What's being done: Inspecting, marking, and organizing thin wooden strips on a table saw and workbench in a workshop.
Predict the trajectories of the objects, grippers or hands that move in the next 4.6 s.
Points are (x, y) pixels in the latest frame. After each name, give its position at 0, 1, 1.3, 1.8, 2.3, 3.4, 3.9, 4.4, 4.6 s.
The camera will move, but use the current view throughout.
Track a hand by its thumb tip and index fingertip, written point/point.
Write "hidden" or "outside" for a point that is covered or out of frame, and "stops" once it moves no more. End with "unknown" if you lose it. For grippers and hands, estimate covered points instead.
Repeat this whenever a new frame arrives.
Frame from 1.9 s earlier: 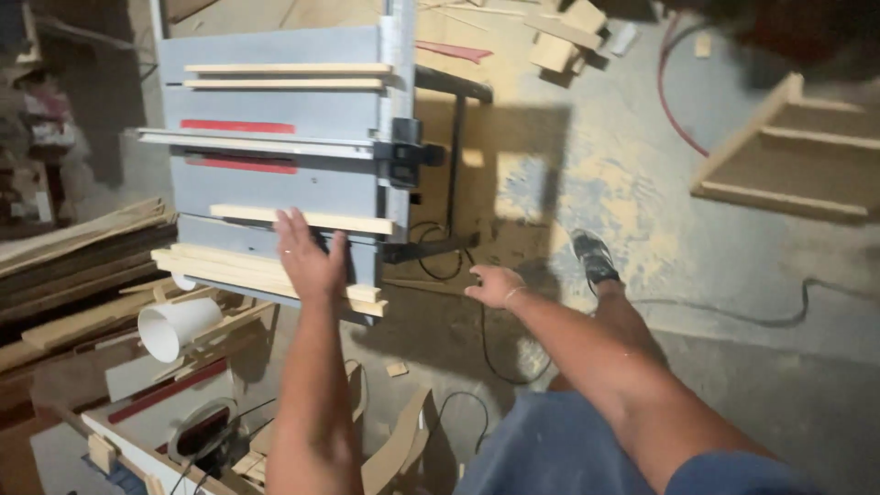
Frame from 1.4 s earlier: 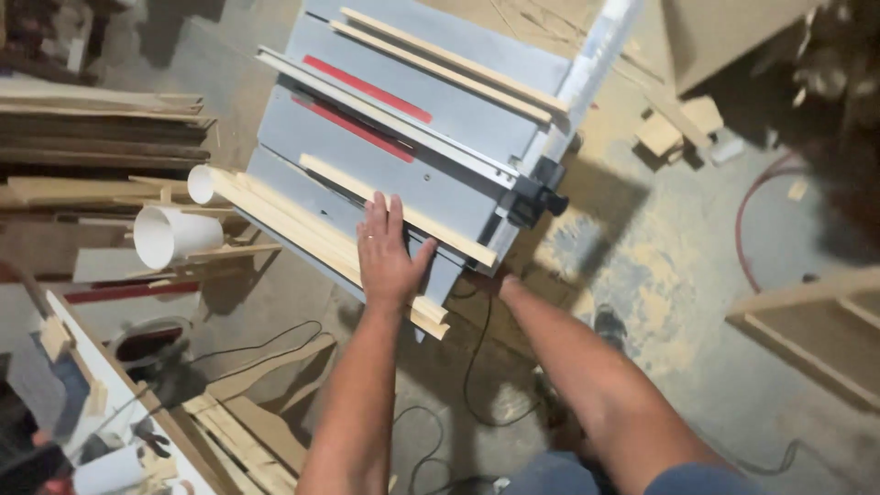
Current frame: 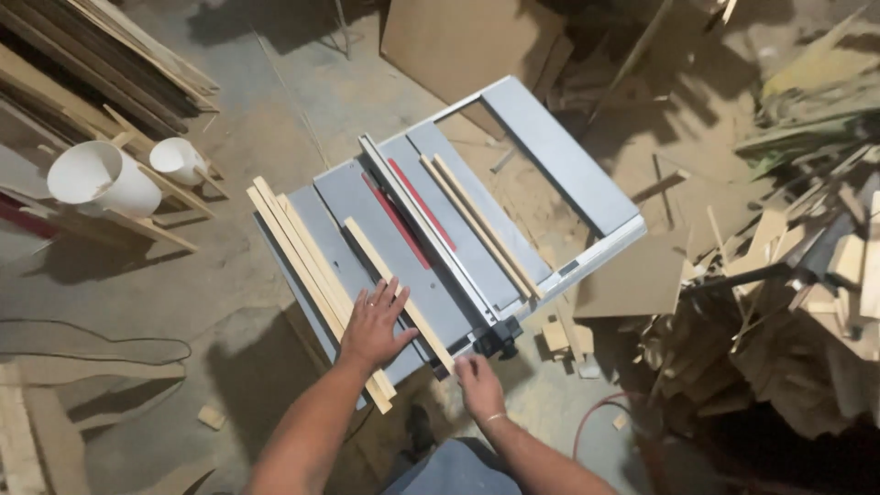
short pale wooden strip: (400, 294) (413, 293) (422, 299) (421, 300) (417, 298) (480, 322) (478, 312) (473, 296) (474, 293)
left hand: (418, 327)/(407, 284) (417, 329)/(416, 285) (424, 330)/(425, 287) (425, 332)/(423, 290) (423, 334)/(420, 290) (486, 330)/(462, 285) (493, 333)/(460, 279) (492, 324)/(459, 272) (493, 321)/(460, 268)
right hand: (463, 360)/(458, 366) (396, 360)/(402, 343) (411, 346)/(416, 342) (413, 353)/(410, 354) (426, 369)/(426, 375) (524, 438)/(535, 431) unknown

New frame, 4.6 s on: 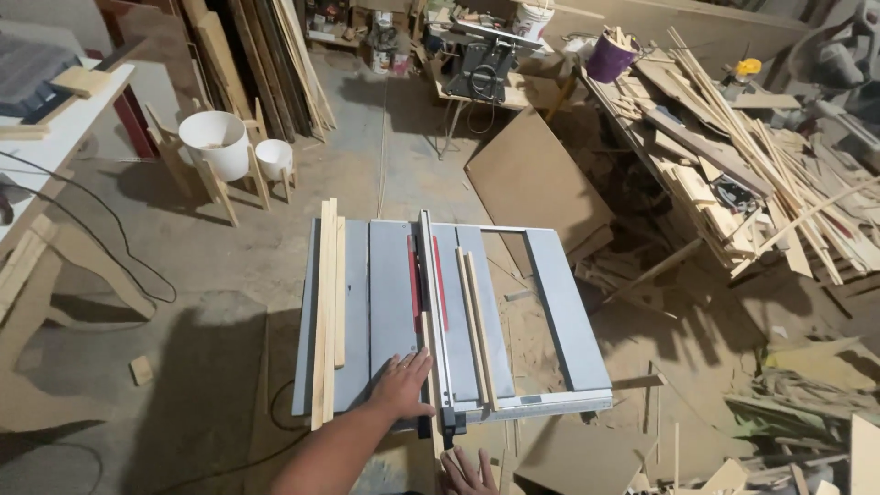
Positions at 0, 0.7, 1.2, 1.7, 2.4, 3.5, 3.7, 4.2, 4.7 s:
short pale wooden strip: (432, 382) (428, 364) (427, 359) (426, 352) (425, 343) (421, 328) (421, 325) (421, 317) (419, 311)
left hand: (434, 414)/(432, 356) (432, 397)/(429, 342) (431, 390)/(428, 336) (429, 382)/(426, 329) (428, 372)/(426, 321) (426, 357)/(423, 308) (425, 354)/(423, 307) (424, 347)/(422, 299) (424, 340)/(422, 294)
right hand: (441, 480)/(439, 476) (440, 485)/(438, 472) (438, 482)/(435, 453) (434, 474)/(431, 441) (430, 457)/(428, 420) (424, 439)/(425, 410) (423, 437)/(425, 414) (424, 440)/(423, 392) (421, 402)/(423, 387)

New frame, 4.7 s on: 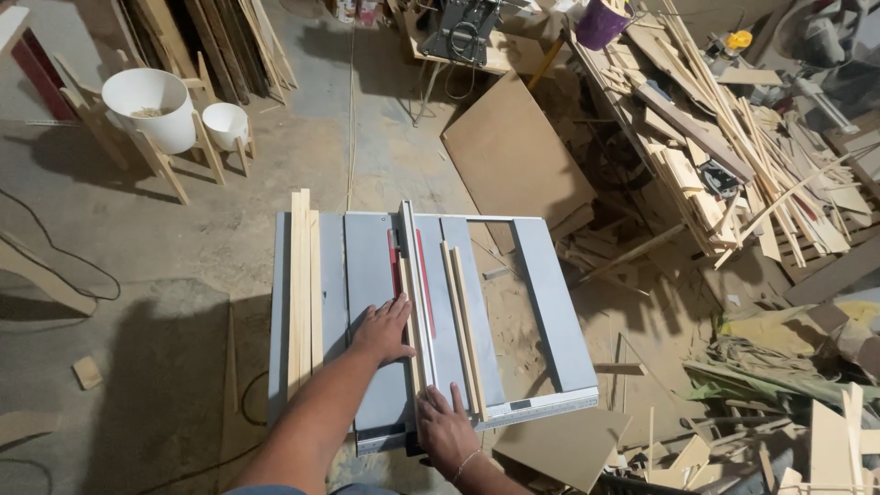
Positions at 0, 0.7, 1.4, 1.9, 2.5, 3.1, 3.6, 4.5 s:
short pale wooden strip: (408, 323) (407, 314) (408, 308) (409, 303) (407, 294) (406, 288) stops
left hand: (413, 353)/(410, 301) (412, 344)/(408, 293) (412, 336)/(408, 293) (412, 350)/(411, 312) (399, 394)/(415, 336) (393, 383)/(415, 334) (393, 375)/(410, 329) (415, 377)/(412, 315)
right hand: (415, 427)/(415, 408) (414, 415)/(416, 405) (415, 405)/(417, 399) (415, 397)/(413, 384) (412, 391)/(414, 382) (411, 389)/(407, 369) (414, 368)/(409, 355) (433, 384)/(436, 366)

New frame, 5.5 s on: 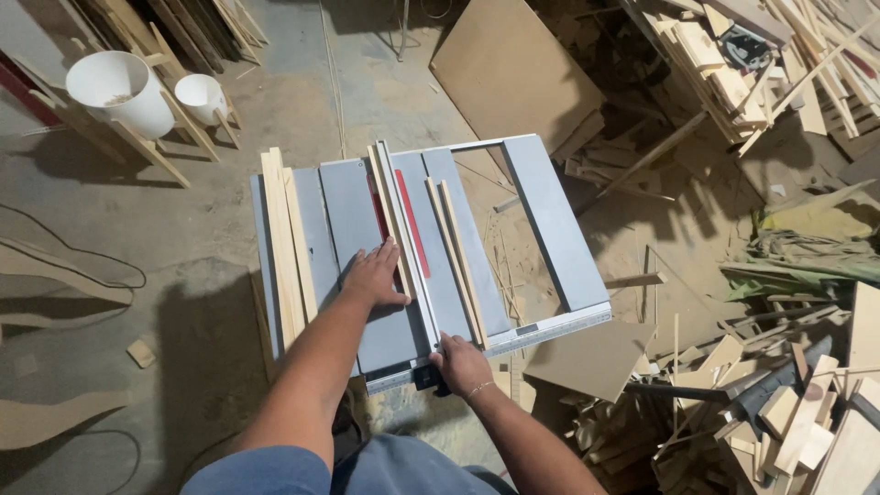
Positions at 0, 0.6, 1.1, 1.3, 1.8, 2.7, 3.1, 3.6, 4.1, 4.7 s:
short pale wooden strip: (390, 224) (385, 214) (382, 208) (380, 205) (384, 198) (389, 203) (387, 198) (385, 193) (384, 187) (381, 179)
left hand: (411, 302)/(398, 249) (407, 293)/(394, 241) (403, 286)/(392, 235) (403, 285)/(391, 234) (394, 275)/(386, 240) (386, 252)/(387, 250) (387, 253)/(385, 256) (398, 242)/(389, 220) (398, 240)/(385, 241) (393, 229)/(386, 206)
right hand: (430, 355)/(439, 335) (430, 357)/(438, 337) (429, 354)/(437, 337) (429, 353)/(437, 335) (398, 202)/(410, 188) (366, 150)/(380, 152) (376, 147)/(376, 150) (375, 142)/(376, 145) (374, 138)/(374, 141) (373, 132)/(374, 136)

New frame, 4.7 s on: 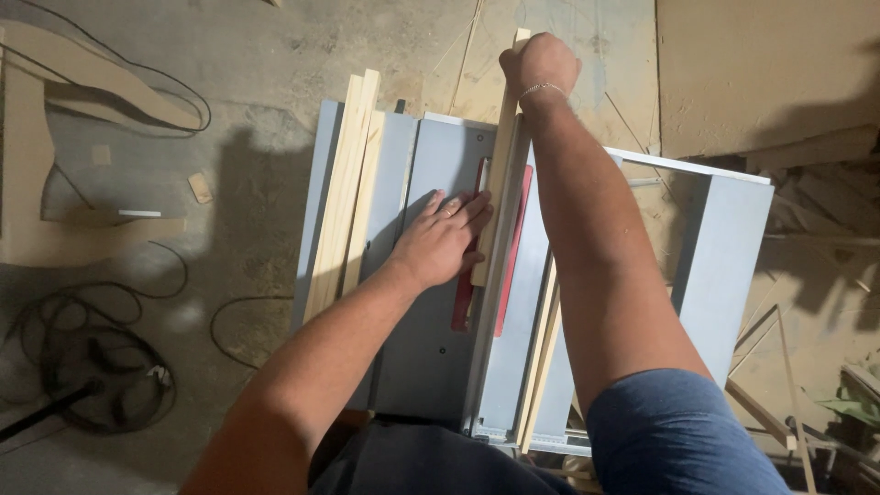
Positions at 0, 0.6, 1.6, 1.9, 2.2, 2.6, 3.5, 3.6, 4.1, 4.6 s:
short pale wooden strip: (500, 158) (504, 142) (509, 111) (510, 104) (513, 89) (515, 60) (408, 396) (340, 446) outside outside
left hand: (482, 254)/(487, 211) (487, 242)/(494, 195) (486, 215)/(493, 172) (491, 202)/(500, 155) (493, 188)/(498, 145) (489, 172)/(494, 132) (301, 353)/(304, 332) (247, 371)/(254, 352) outside outside
right hand: (524, 66)/(521, 71) (527, 54)/(524, 59) (500, 27)/(521, 49) (498, 52)/(528, 49) (504, 70)/(523, 69) (501, 51)/(521, 54) (345, 475)/(359, 435) outside outside outside

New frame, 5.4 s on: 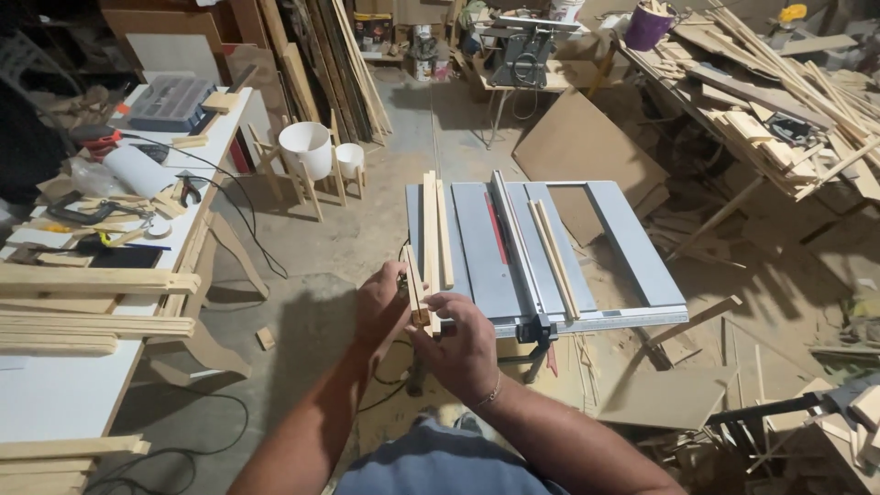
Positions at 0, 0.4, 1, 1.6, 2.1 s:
short pale wooden strip: (414, 282) (411, 285) (407, 286) (405, 285) (386, 290)
left hand: (417, 290)/(408, 275) (411, 291)/(404, 285) (401, 292)/(400, 279) (399, 292)/(408, 275) (395, 285)/(391, 277)
right hand: (406, 327)/(439, 317) (403, 327)/(435, 316) (399, 325)/(429, 315) (395, 326)/(426, 318) (432, 371)/(438, 367)

